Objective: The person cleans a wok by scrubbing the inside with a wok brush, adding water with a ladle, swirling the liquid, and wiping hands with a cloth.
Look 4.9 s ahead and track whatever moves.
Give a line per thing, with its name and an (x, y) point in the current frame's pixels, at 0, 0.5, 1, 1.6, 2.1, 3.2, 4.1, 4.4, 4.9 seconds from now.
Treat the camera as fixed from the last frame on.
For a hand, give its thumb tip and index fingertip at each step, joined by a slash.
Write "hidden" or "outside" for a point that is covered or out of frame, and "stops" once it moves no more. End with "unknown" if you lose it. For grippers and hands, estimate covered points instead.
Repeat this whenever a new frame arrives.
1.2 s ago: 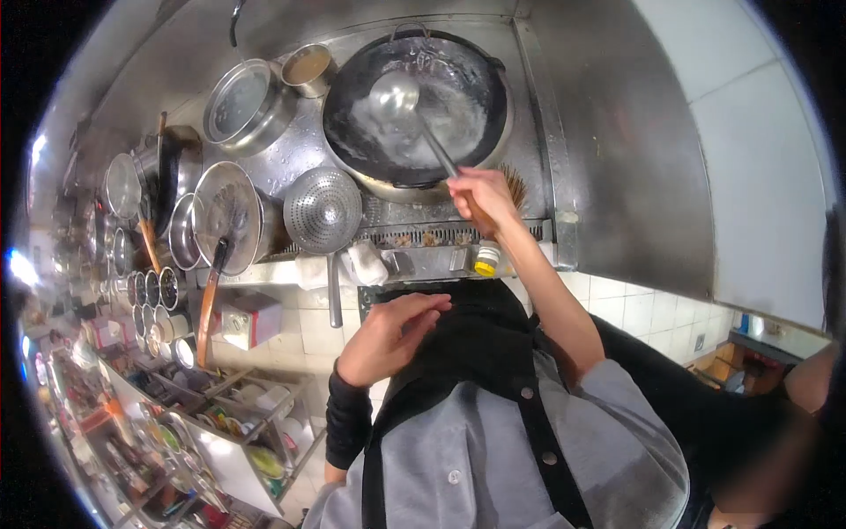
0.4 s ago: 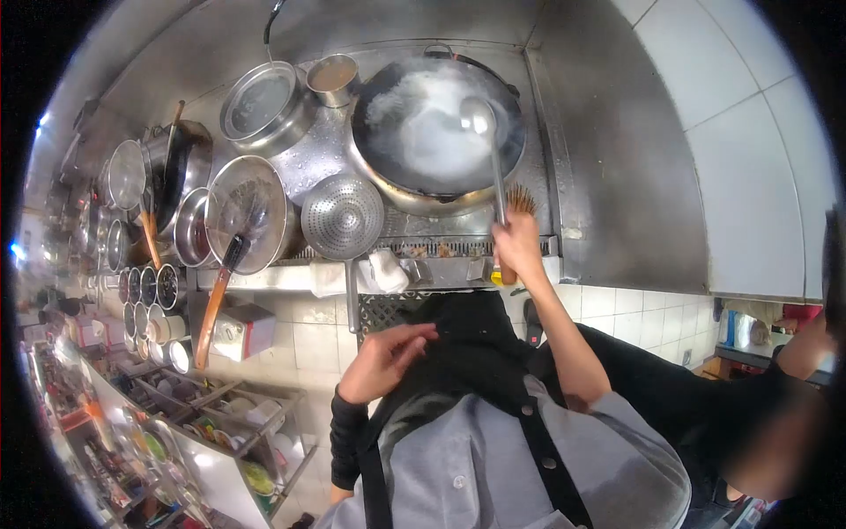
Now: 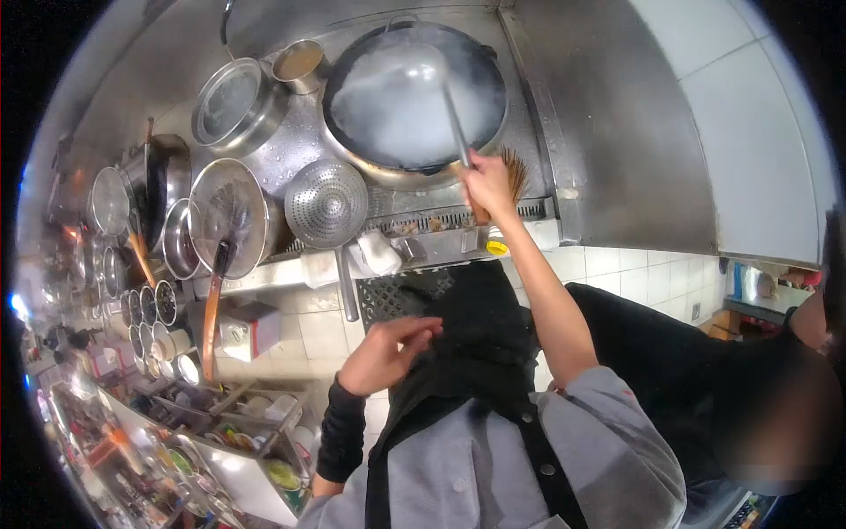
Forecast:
long metal ladle with wooden grip: (456, 130) (449, 132) (449, 122) (485, 126) (454, 95) (480, 122) (510, 65) (462, 49) (491, 128)
left hand: (427, 335)/(439, 321) (444, 311)/(454, 295) (451, 298)/(457, 283) (442, 295)/(446, 281) (448, 290)/(453, 275) (455, 280)/(459, 266) (447, 282)/(452, 268) (437, 285)/(441, 273) (442, 278)/(445, 267)
right hand: (460, 169)/(461, 174) (457, 170)/(454, 171) (464, 164)/(460, 152) (504, 177)/(500, 170) (473, 134)/(466, 132) (499, 172)/(493, 163) (539, 112)/(531, 98) (502, 98)/(493, 73) (511, 168)/(505, 164)

